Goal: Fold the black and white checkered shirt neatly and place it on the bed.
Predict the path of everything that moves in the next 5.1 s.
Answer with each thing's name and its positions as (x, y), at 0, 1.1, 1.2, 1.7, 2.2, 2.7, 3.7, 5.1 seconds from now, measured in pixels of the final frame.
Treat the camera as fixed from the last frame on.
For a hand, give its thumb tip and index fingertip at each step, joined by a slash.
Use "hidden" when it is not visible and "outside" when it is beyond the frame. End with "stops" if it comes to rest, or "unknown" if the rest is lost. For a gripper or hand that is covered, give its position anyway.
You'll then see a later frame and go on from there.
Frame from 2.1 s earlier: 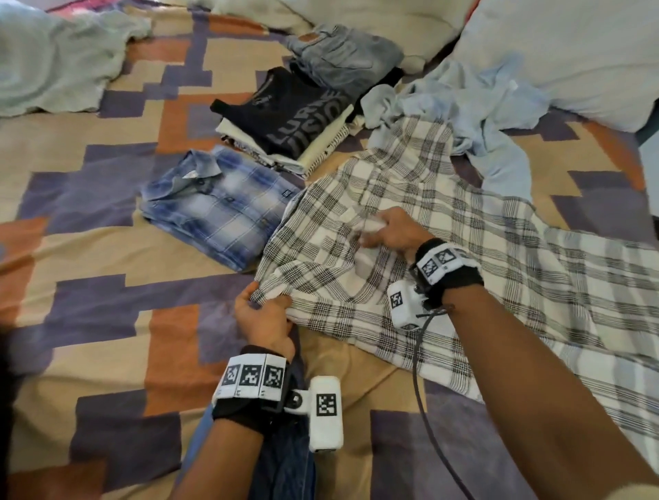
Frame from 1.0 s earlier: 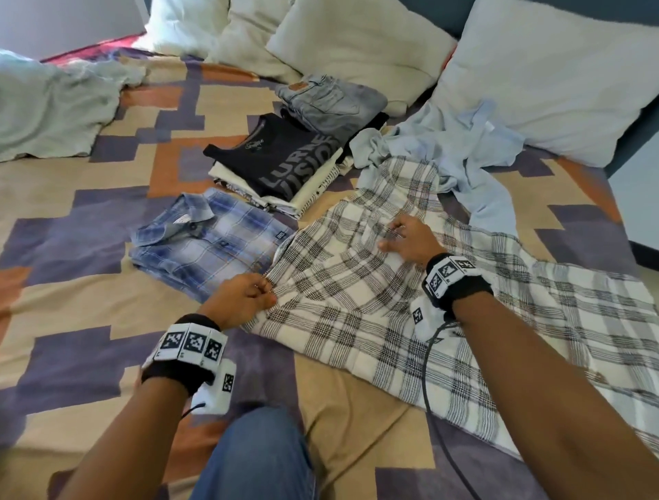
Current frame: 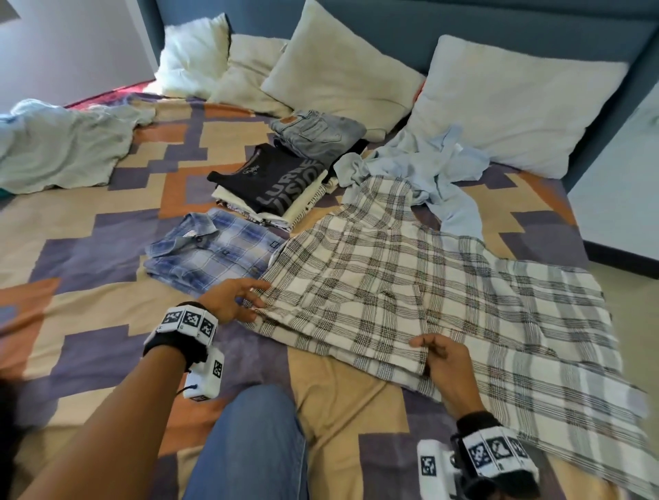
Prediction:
black and white checkered shirt: (438, 304) (422, 303) (423, 304) (435, 308) (420, 304) (418, 301) (413, 303) (416, 296)
left hand: (248, 321)/(270, 290) (257, 309)/(260, 294) (258, 306)/(261, 292) (297, 270)/(294, 264) (445, 390)/(431, 339) (447, 395)/(436, 344) (438, 392)/(436, 336) (413, 230)/(417, 224)
right hand: (432, 361)/(411, 348) (389, 291)/(391, 288) (402, 289)/(404, 288) (364, 345)/(366, 303) (603, 457)/(626, 429) (642, 393)/(653, 409) (584, 347)/(585, 345) (549, 273)/(551, 270)

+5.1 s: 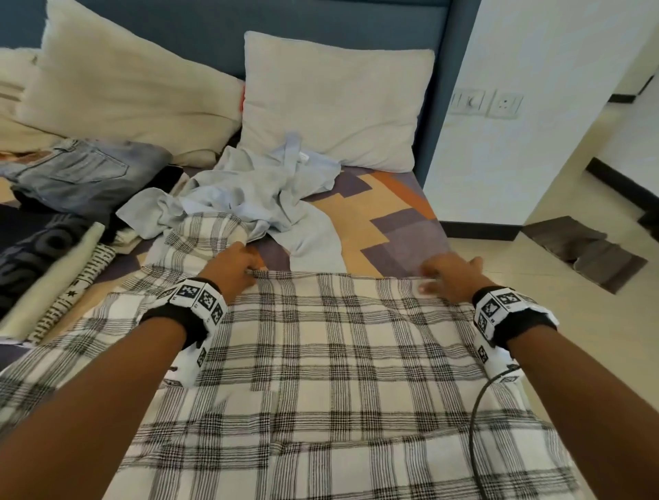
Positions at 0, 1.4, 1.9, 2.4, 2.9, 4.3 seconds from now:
black and white checkered shirt: (278, 371) outside (237, 492) (241, 468) (252, 482) (280, 492)
left hand: (252, 279)/(259, 268) outside outside outside/(377, 429) outside/(374, 428) (61, 387)/(73, 391)
right hand: (423, 286)/(426, 281) outside outside/(494, 488) (497, 344)/(515, 343) (586, 349)/(577, 349) (242, 411)/(245, 447)

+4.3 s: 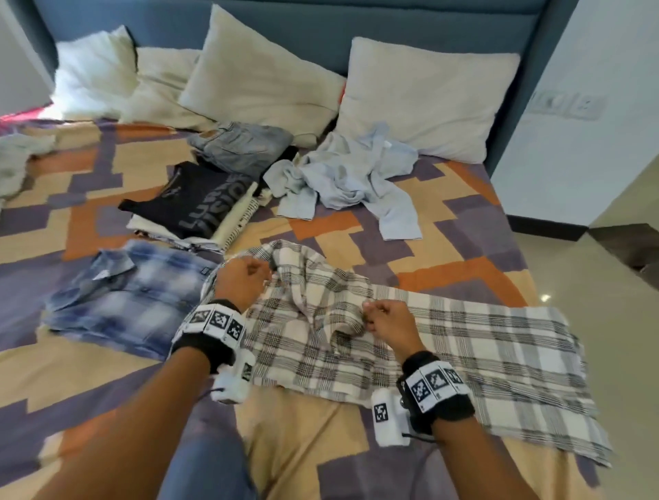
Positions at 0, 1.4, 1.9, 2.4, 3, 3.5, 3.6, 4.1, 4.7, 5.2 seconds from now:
black and white checkered shirt: (383, 345) (363, 348) (361, 337) (360, 349) (366, 359) (366, 350) (366, 351) (362, 338) (357, 333) (365, 339)
left hand: (267, 268)/(269, 273) (220, 276)/(233, 246) (204, 249)/(221, 255) (246, 320)/(243, 307) (231, 316)/(228, 327) (243, 335)/(237, 334) (235, 335)/(230, 339) (215, 267)/(254, 247) (221, 272)/(233, 274) (245, 273)/(247, 265)
right hand: (363, 299)/(362, 320) (288, 392)/(296, 350) (348, 338)/(357, 328) (291, 446)/(285, 408) (315, 446)/(311, 433) (256, 491)/(282, 416) (270, 466)/(275, 423) (334, 285)/(328, 278) (292, 332)/(286, 330) (365, 298)/(369, 298)

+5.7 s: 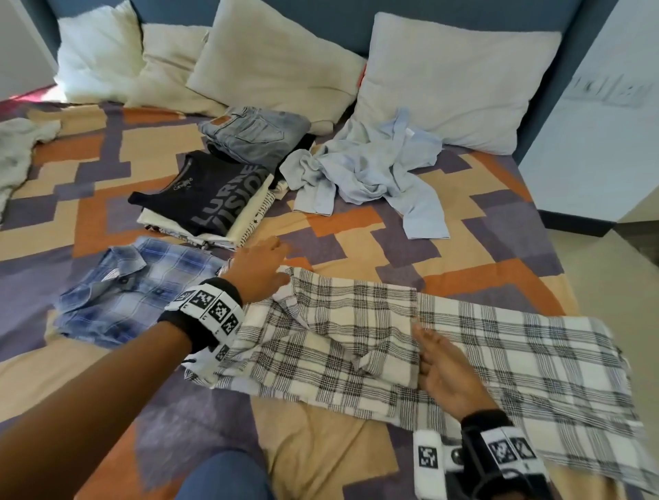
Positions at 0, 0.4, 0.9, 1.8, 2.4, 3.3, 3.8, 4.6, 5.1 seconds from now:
black and white checkered shirt: (404, 353) (409, 358) (411, 361) (397, 353) (393, 355) (390, 358) (394, 358) (357, 351) (349, 347)
left hand: (290, 275)/(299, 247) (337, 320)/(328, 290) (352, 342)/(330, 300) (261, 266)/(251, 276) (377, 369)/(344, 310) (411, 415)/(442, 369) (456, 429)/(496, 385) (385, 342)/(393, 363) (413, 364)/(385, 342)
right hand: (412, 330)/(408, 331) (413, 359)/(442, 320) (361, 369)/(367, 358) (384, 412)/(380, 400) (378, 350)/(386, 311) (630, 444)/(625, 441) (600, 402)/(605, 416) (397, 403)/(385, 367) (481, 417)/(482, 368)

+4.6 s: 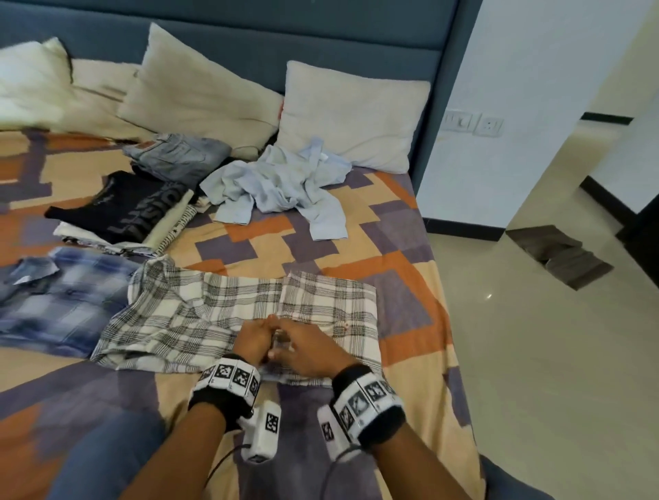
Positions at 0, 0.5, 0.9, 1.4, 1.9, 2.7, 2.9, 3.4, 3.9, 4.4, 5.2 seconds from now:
black and white checkered shirt: (247, 322) (246, 323) (247, 324) (248, 325) (330, 331) (261, 326) (258, 319) (260, 323) (255, 312) (317, 325) (320, 349)
left hand: (277, 317)/(282, 332) (300, 333)/(281, 320) (306, 321)/(286, 295) (326, 348)/(310, 319) (380, 351)/(375, 337) (229, 305)/(218, 301) (223, 300)/(215, 283) (274, 339)/(254, 307) (259, 287)/(259, 303) (257, 317)/(283, 341) (259, 367)/(261, 377)
right hand: (272, 355)/(267, 331) (351, 367)/(354, 330) (349, 337)/(357, 319) (354, 319)/(356, 322) (435, 308)/(441, 316) (295, 331)/(292, 335) (287, 319)/(285, 320) (285, 333)/(297, 301) (274, 314)/(284, 290) (324, 372)/(315, 362) (387, 375)/(387, 386)

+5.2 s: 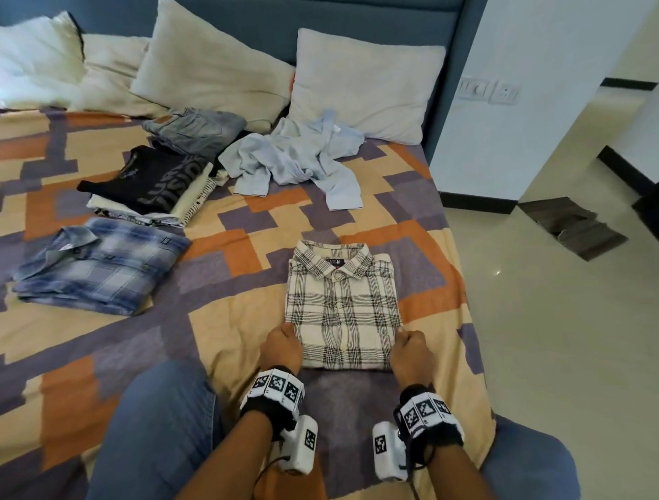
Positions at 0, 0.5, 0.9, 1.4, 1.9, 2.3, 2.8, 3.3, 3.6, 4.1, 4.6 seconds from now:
black and white checkered shirt: (342, 307) (342, 308) (344, 309) (340, 321) (340, 318) (347, 313) (203, 252) (116, 265) (113, 265) (98, 261) (98, 261)
left hand: (287, 323)/(288, 333) (286, 332)/(292, 343) (272, 325)/(277, 343) (308, 251)/(293, 268) (287, 260)/(284, 287) (309, 292)/(308, 300) (128, 243)/(128, 235) (78, 277)/(59, 287) (83, 280)/(49, 299) (233, 214)/(231, 206) (268, 228)/(260, 202)
right hand: (405, 330)/(404, 341) (397, 332)/(397, 345) (418, 327)/(413, 344) (375, 257)/(381, 276) (392, 272)/(390, 287) (376, 309)/(376, 305) (228, 274)/(226, 222) (154, 232)/(176, 215) (167, 243)/(179, 228) (300, 219)/(298, 215) (295, 192)/(294, 182)

